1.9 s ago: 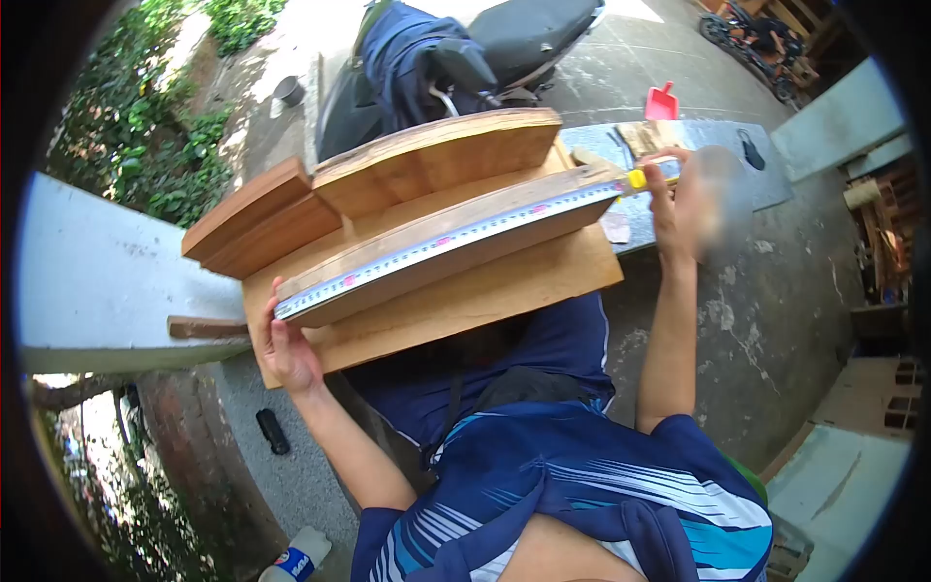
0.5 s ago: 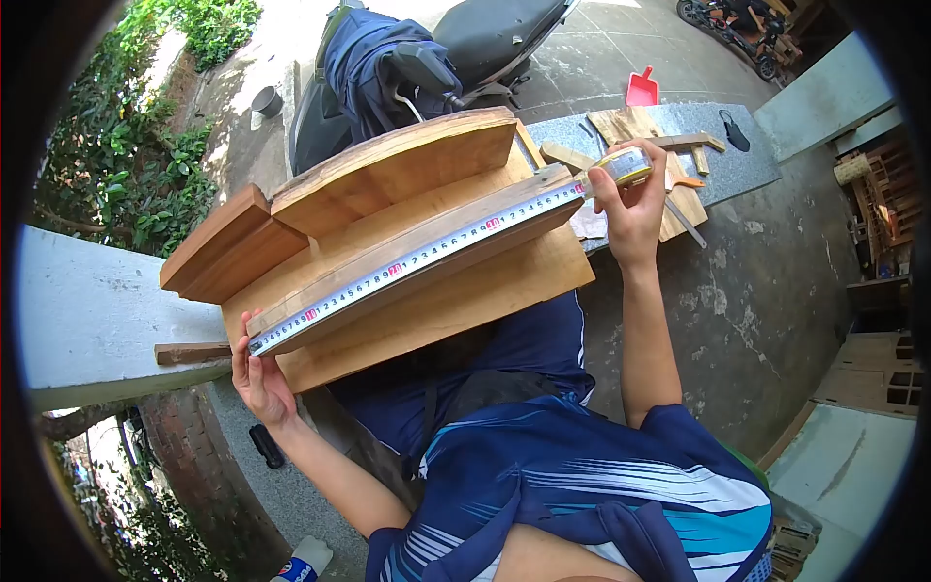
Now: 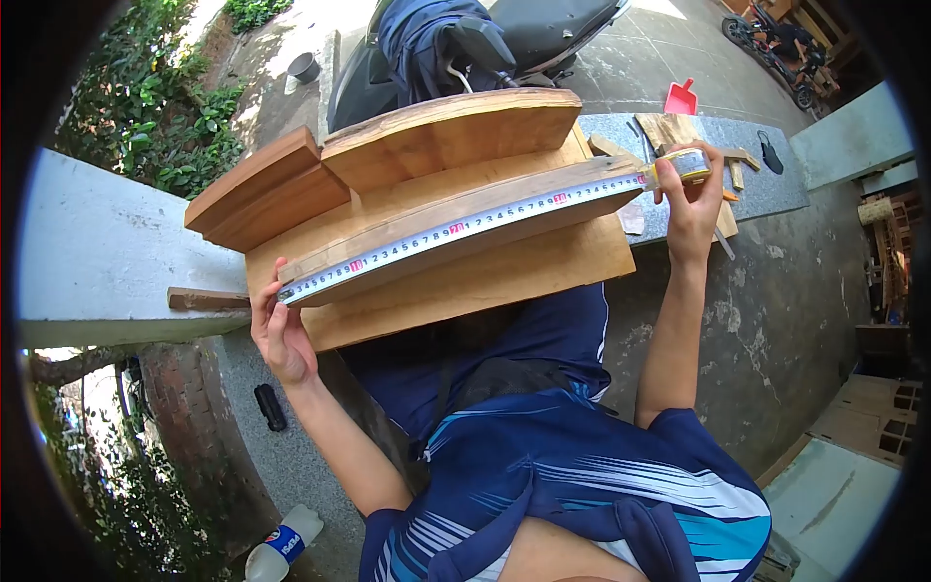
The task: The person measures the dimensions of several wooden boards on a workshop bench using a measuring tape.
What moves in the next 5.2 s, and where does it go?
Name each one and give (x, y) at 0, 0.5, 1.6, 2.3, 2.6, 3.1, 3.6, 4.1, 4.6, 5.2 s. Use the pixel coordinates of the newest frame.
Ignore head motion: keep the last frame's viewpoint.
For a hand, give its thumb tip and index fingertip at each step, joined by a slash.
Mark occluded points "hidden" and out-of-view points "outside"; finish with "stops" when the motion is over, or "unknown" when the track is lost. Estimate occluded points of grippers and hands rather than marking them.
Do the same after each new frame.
yellow tape measure: (679, 169) (673, 187) (675, 182) (679, 153) (684, 156) (693, 179) (674, 158) (673, 170) (662, 157) (659, 173)
thick brown wooden board: (458, 240) (439, 243) (447, 242) (454, 239) (475, 245) (474, 281) (455, 246) (456, 273) (444, 253) (438, 264)
left hand: (278, 306)/(273, 280) (283, 303)/(274, 284) (279, 297)/(275, 280) (270, 281)/(277, 266) (271, 291)/(279, 278) (279, 317)/(286, 300) (270, 293)/(275, 276) (282, 318)/(284, 299) (271, 292)/(279, 272) (275, 301)/(281, 282)
right hand: (660, 161)/(686, 145) (669, 178)/(689, 155) (662, 177)/(690, 152) (657, 150)/(686, 127) (657, 150)/(686, 130) (676, 160)/(702, 147) (660, 137)/(679, 130) (679, 150)/(693, 139) (658, 129)/(677, 125) (670, 142)/(684, 133)

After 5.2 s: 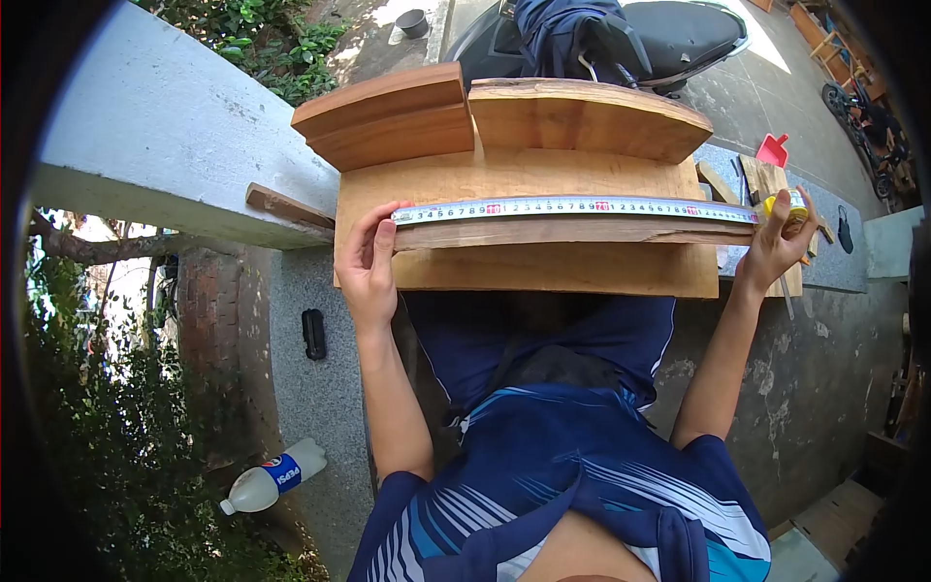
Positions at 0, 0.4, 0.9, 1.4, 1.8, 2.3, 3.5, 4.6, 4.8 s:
yellow tape measure: (784, 212) (796, 213) (798, 218) (796, 214) (795, 213) (790, 224) (791, 209) (824, 242) (825, 248)
thick brown wooden board: (575, 231) (606, 233) (614, 228) (623, 231) (587, 226) (581, 216) (583, 216) (564, 190) (578, 203)
left hand: (386, 220)/(396, 204) (381, 223)/(393, 208) (379, 222)/(390, 206) (375, 222)/(389, 204) (380, 213)/(388, 196) (387, 206)/(388, 192) (381, 201)/(387, 188) (466, 224)/(413, 166) (460, 252)/(407, 189)
right hand: (785, 190)/(795, 186) (785, 194)/(799, 192) (781, 200)/(801, 199) (775, 192)/(801, 194) (777, 203)/(802, 194) (777, 220)/(795, 197) (772, 198)/(793, 185) (827, 252)/(835, 227) (831, 256)/(840, 235)

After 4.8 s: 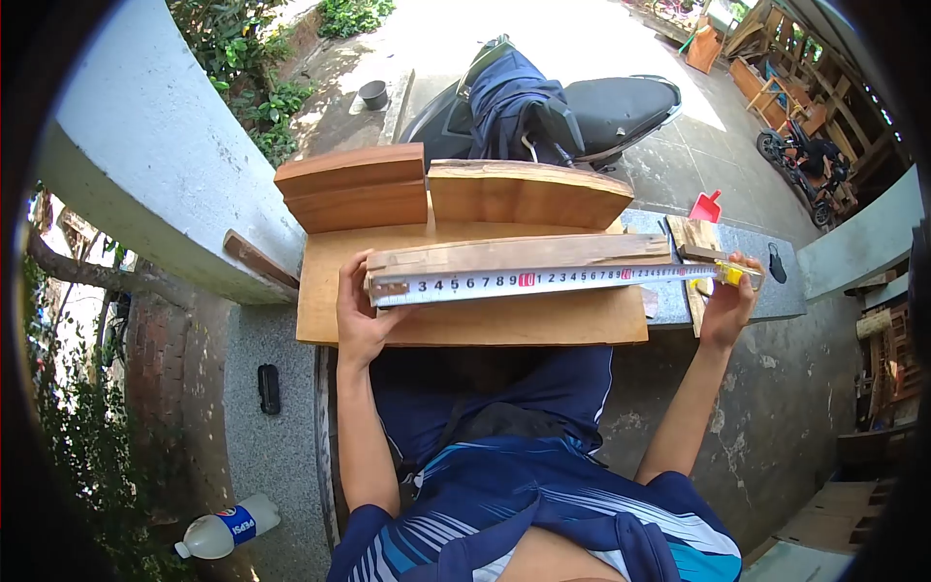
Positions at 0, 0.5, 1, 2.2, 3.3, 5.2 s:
yellow tape measure: (740, 275) (802, 273) (883, 187) (855, 201) (704, 115) (814, 126)
thick brown wooden board: (516, 265) (505, 203) (571, 200) (584, 173) (627, 200) (593, 194)
left hand: (416, 308)/(373, 251) (507, 142)/outside (607, 78)/outside (557, 66)/outside (654, 18)/(583, 12) (633, 67)/(585, 21)
right hand: (747, 279)/(754, 261) (824, 275)/(812, 264) (893, 178)/(883, 165) (869, 199)/(854, 181) unknown

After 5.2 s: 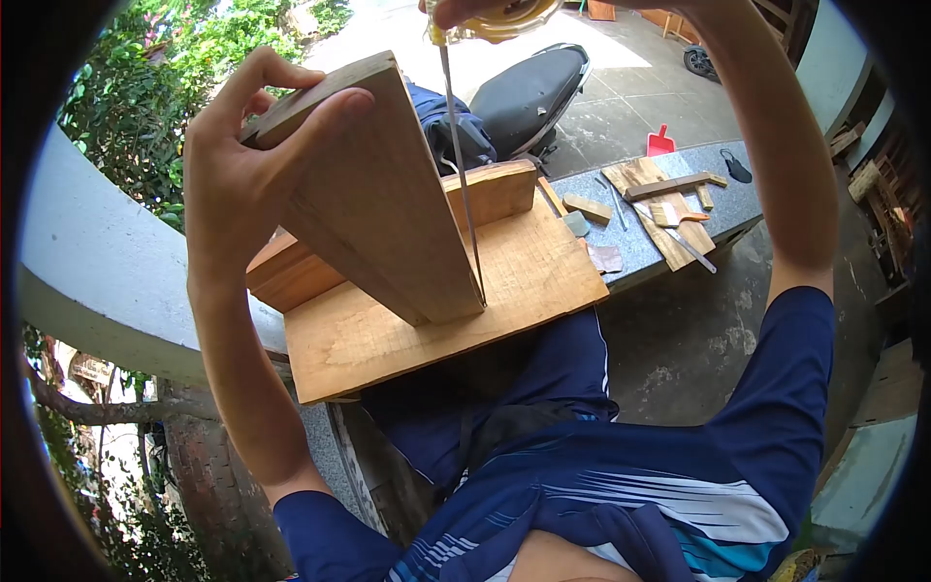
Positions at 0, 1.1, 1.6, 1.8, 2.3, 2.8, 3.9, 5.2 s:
yellow tape measure: (498, 15) (434, 23) (435, 73) (436, 92) (438, 134) (391, 34) (404, 20) outside
thick brown wooden board: (381, 204) (380, 211) (384, 205) (386, 203) (390, 196) (406, 195) (383, 198) (360, 214)
right hand: (452, 19)/outside (360, 26)/outside unknown

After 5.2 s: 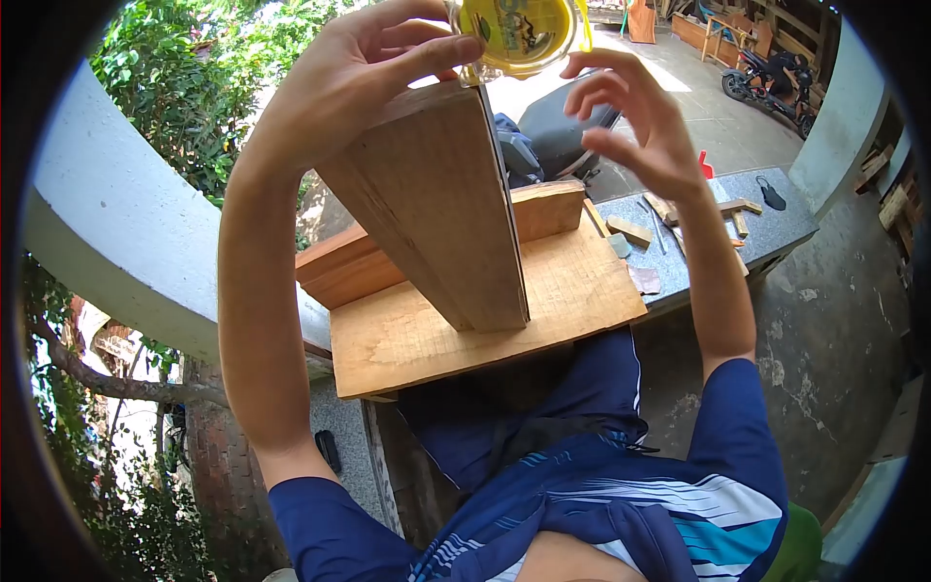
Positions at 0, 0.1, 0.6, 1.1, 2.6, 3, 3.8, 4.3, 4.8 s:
yellow tape measure: (516, 28) (516, 26) (513, 23) (515, 23) (486, 123) (544, 85) (515, 55) (505, 79) (764, 133)
thick brown wooden board: (444, 211) (445, 212) (470, 205) (476, 197) (436, 208) (438, 213) (447, 220) (445, 219) (430, 231)
left hand: (467, 45)/(463, 29) (466, 45)/(459, 32) (473, 47)/(457, 41) (484, 46)/(470, 39) (502, 101)/(468, 60) (505, 94)/(456, 62) (460, 107)/(466, 45) (469, 99)/(470, 52) (440, 107)/(428, 77)
right hand: (582, 140)/(572, 56) (580, 26)/outside (505, 20)/(499, 6) (511, 18)/(506, 4) (482, 18)/outside (510, 38)/(512, 3) (481, 26)/outside (479, 26)/outside (757, 111)/(742, 86)

